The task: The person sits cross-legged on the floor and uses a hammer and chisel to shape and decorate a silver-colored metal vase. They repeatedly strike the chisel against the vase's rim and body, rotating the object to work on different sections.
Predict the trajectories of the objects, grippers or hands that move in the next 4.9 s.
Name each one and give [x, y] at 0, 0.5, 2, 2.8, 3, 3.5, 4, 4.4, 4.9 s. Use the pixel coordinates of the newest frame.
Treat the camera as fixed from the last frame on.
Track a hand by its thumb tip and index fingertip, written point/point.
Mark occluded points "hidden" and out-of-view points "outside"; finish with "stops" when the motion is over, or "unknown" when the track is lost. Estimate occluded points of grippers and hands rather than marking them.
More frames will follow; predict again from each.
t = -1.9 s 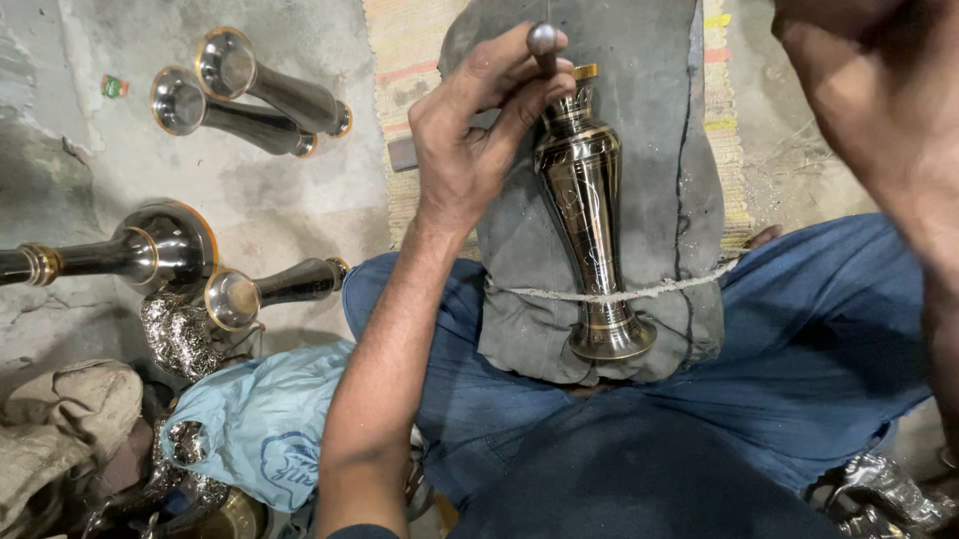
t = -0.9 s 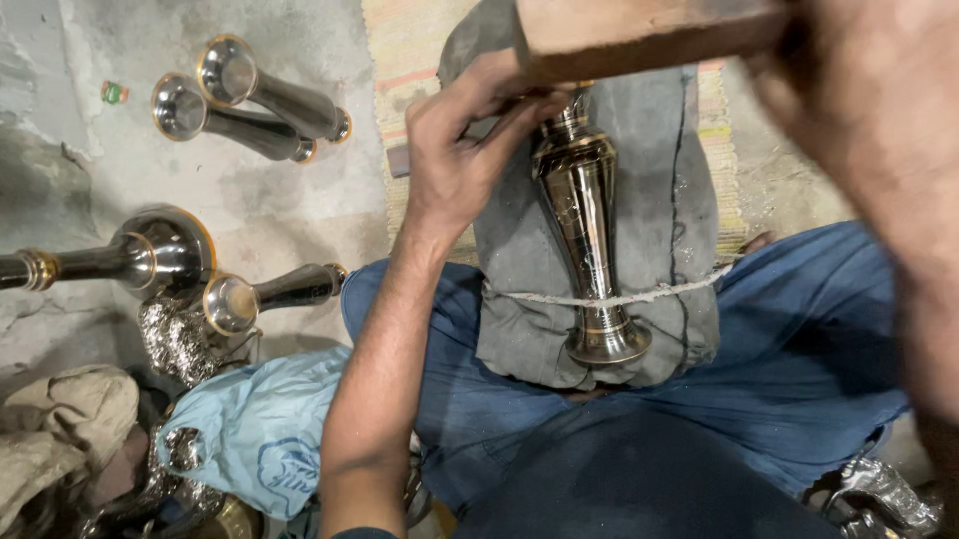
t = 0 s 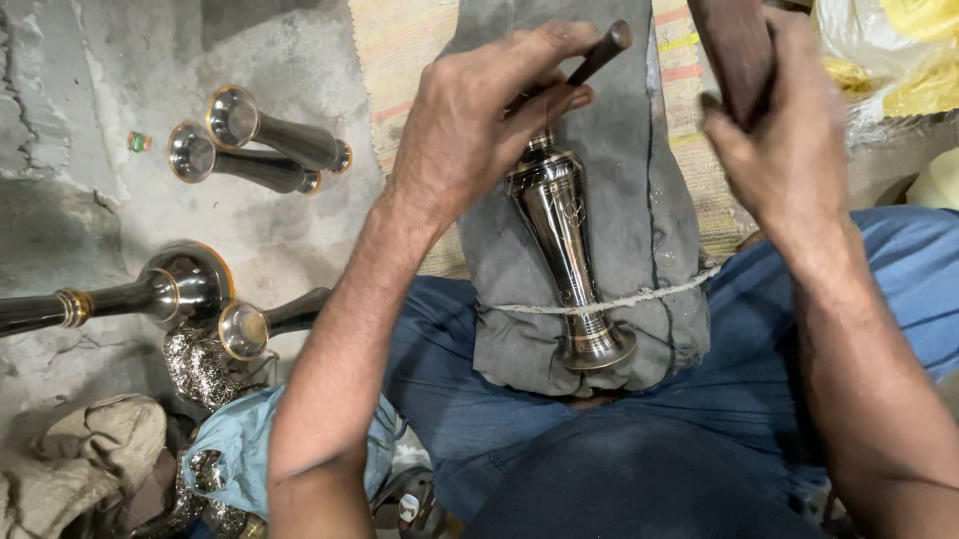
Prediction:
metal chisel: [590, 63] [606, 70] [560, 69] [540, 71] [515, 67] [532, 59] [553, 68] [385, 180] [488, 295]
wooden block mallet: [737, 57] [738, 63] [764, 37] [743, 20] [745, 21] [750, 24] [691, 23] [741, 65] [670, 240]
left hand: [583, 100]/[582, 28] [588, 104]/[600, 37] [553, 107]/[548, 41] [537, 100]/[521, 38] [523, 98]/[503, 49] [540, 101]/[520, 45] [549, 109]/[535, 46] [425, 176]/[396, 156] [510, 280]/[508, 254]
right hand: [698, 103]/[747, 26] [746, 92]/[793, 67] [771, 84]/[792, 47] [757, 49]/[776, 28] [734, 14]/[748, 18] [738, 44]/[756, 39] [753, 51]/[771, 34] [715, 138]/[744, 75] [657, 295]/[672, 271]

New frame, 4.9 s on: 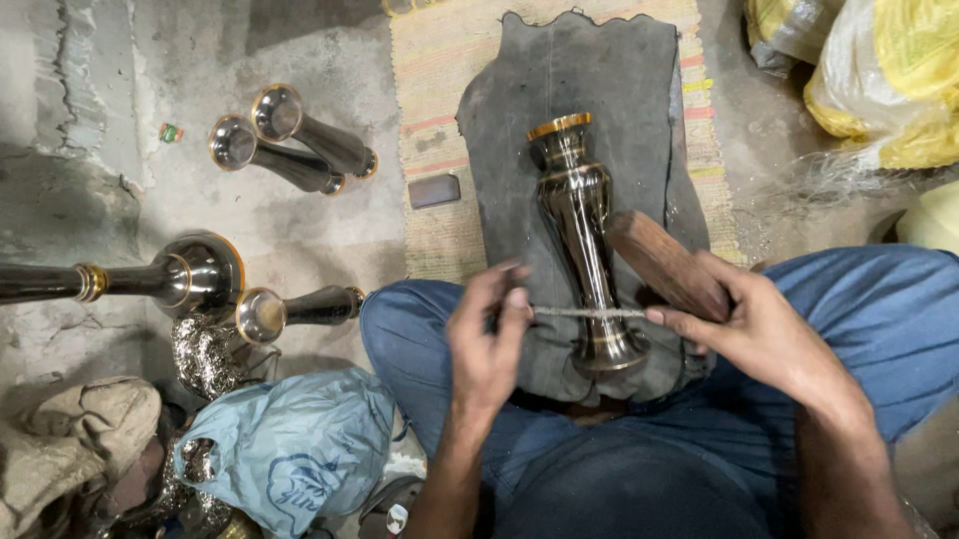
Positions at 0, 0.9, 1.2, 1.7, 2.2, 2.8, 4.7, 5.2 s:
metal chisel: [496, 307] [542, 315] [533, 319] [521, 297] [496, 252] [594, 137] [538, 138] [591, 135]
wooden block mallet: [674, 269] [661, 285] [655, 303] [597, 132] [596, 116] [679, 83] hidden [644, 69]
grey rope: [596, 313] [580, 323] [579, 324] [617, 317] stops
left hand: [519, 294]/[519, 269] [562, 318]/[553, 290] [559, 321]/[550, 281] [526, 306]/[526, 272] [514, 259]/[502, 242] [585, 175]/[583, 118] [558, 161]/[530, 121] [598, 169]/[586, 120]
right hand: [659, 322]/[674, 300] [640, 349]/[671, 307] [673, 358]/[685, 285] [565, 215]/[623, 99] [562, 188]/[592, 75] [646, 160]/[703, 72] unknown

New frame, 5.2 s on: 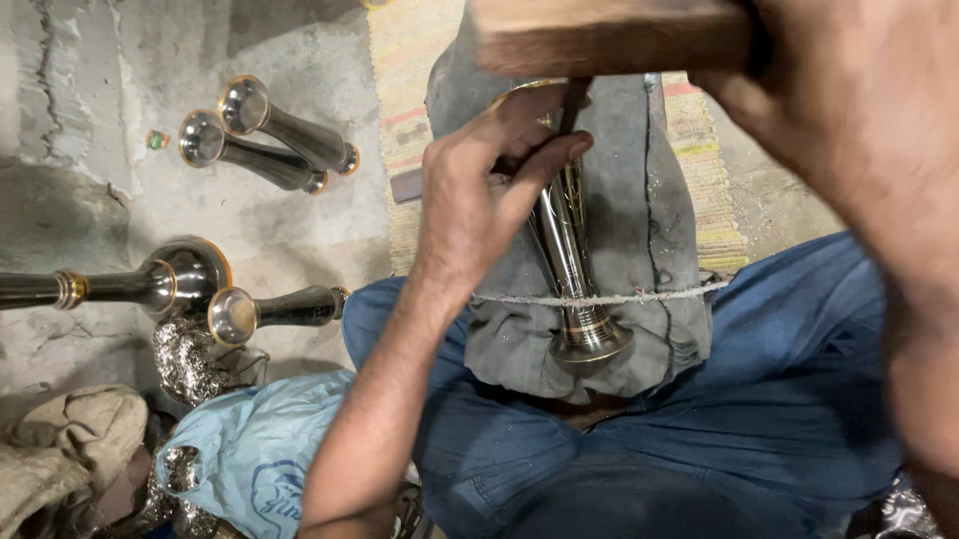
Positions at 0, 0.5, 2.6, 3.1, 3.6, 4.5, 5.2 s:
metal chisel: [569, 111] [622, 118] [513, 143] [483, 153] [554, 123] [606, 170] [551, 128]
wooden block mallet: [622, 36] [789, 104] hidden hidden [687, 35] [717, 137] hidden
left hand: [579, 147]/[562, 95] [608, 162]/[619, 104] [532, 164]/[508, 127] [518, 167]/[487, 146] [557, 165]/[539, 105] [598, 195]/[610, 141] [565, 169]/[541, 115]
right hand: [698, 59]/[740, 8] [748, 155]/[785, 141] unknown

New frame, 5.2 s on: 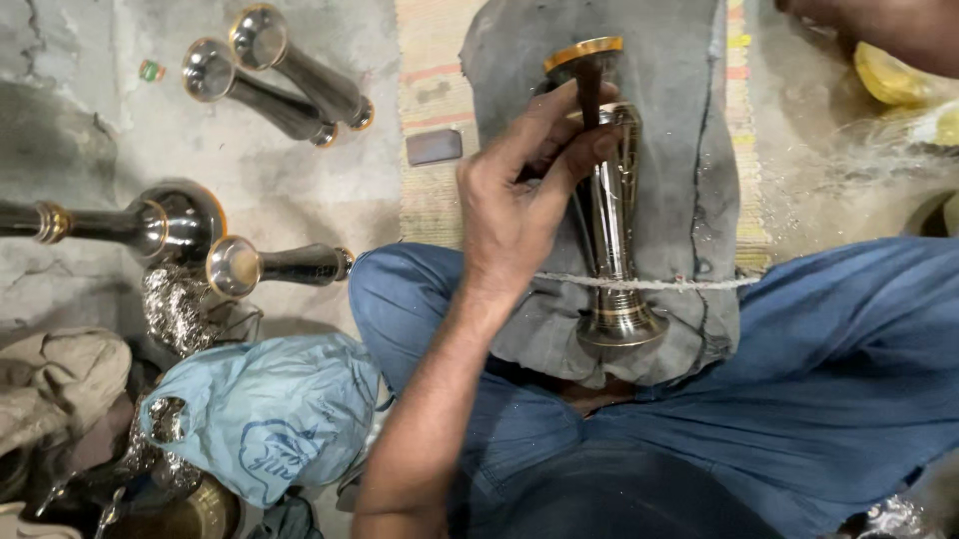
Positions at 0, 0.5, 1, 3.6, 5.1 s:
metal chisel: [590, 99] [553, 126] [586, 100] [569, 133] [513, 179]
wooden block mallet: hidden hidden [624, 9] hidden [482, 63]
left hand: [599, 145]/[581, 84] [579, 149]/[542, 114] [597, 150]/[584, 98] [586, 166]/[564, 138] [548, 185]/[518, 182]

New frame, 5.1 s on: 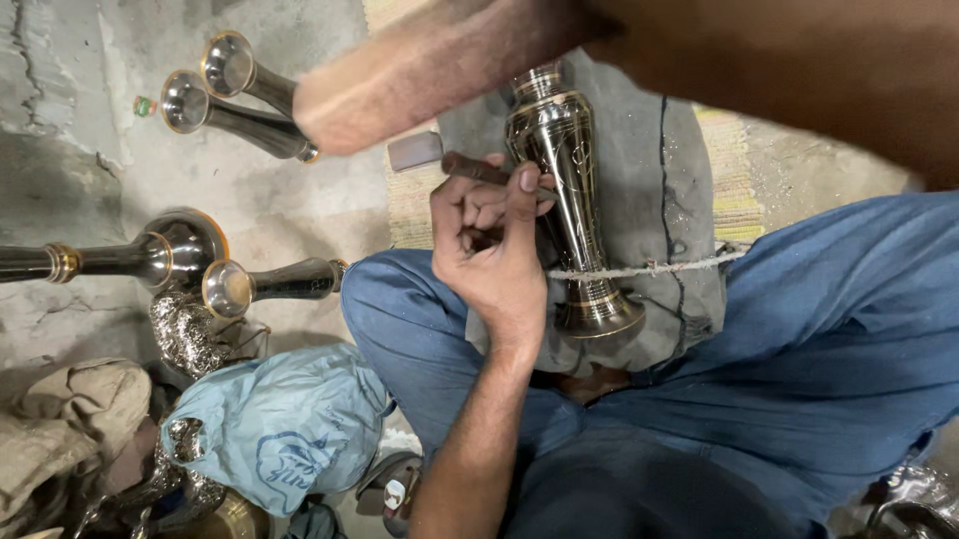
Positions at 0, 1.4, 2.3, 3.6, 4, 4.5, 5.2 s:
metal chisel: [491, 175] [592, 127] [658, 176] [521, 175] [510, 199] [465, 222] [510, 183]
wooden block mallet: [450, 63] [701, 54] [847, 146] [536, 79] [530, 133] [539, 40] [528, 72]
left hand: [527, 178]/[497, 178] [598, 160]/[580, 103] [625, 208]/[661, 153] [549, 185]/[515, 178] [543, 199]/[509, 212] [501, 212]/[468, 212] [545, 180]/[518, 189]
right hand: [632, 66]/[630, 27] [762, 91]/[775, 52] [763, 179]/[795, 178] [668, 74]/[670, 34] [640, 82]/[617, 44] [539, 145]/[549, 15] [615, 64]/outside

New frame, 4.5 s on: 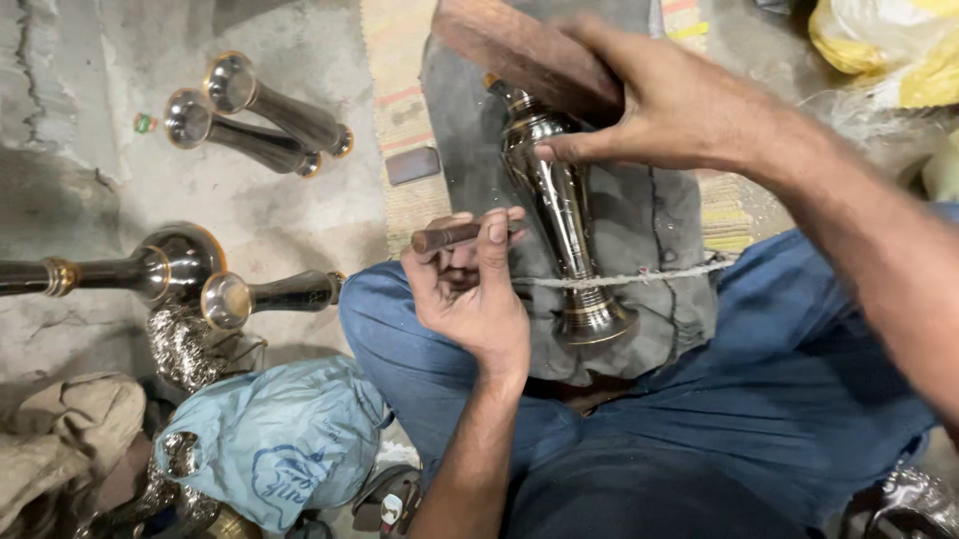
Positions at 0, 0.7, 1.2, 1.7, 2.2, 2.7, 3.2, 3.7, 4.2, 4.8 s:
metal chisel: [462, 234] [505, 196] [508, 195] [516, 198] [522, 215] [515, 200] [507, 185] [526, 179] [564, 141] [639, 197]
wooden block mallet: [532, 60] [522, 90] [507, 129] [509, 130] [571, 139] [585, 174] [617, 89] [603, 84] [710, 38] [809, 172]
left hand: [497, 224]/[464, 224] [539, 192]/[513, 202] [536, 196]/[509, 209] [547, 197]/[520, 204] [547, 209]/[513, 217] [554, 233]/[519, 223] [528, 195]/[503, 168] [549, 181]/[522, 177] [574, 182]/[565, 134] [614, 223]/[642, 168]
right hand: [533, 159]/[541, 37] [604, 83]/[579, 3] [609, 96]/[583, 42] [633, 94]/[613, 56] [659, 93]/[639, 71] [687, 96]/[675, 81] [697, 76]/[704, 45] [711, 23]/[700, 4] [749, 84]/[740, 36] [796, 174]/[841, 158]

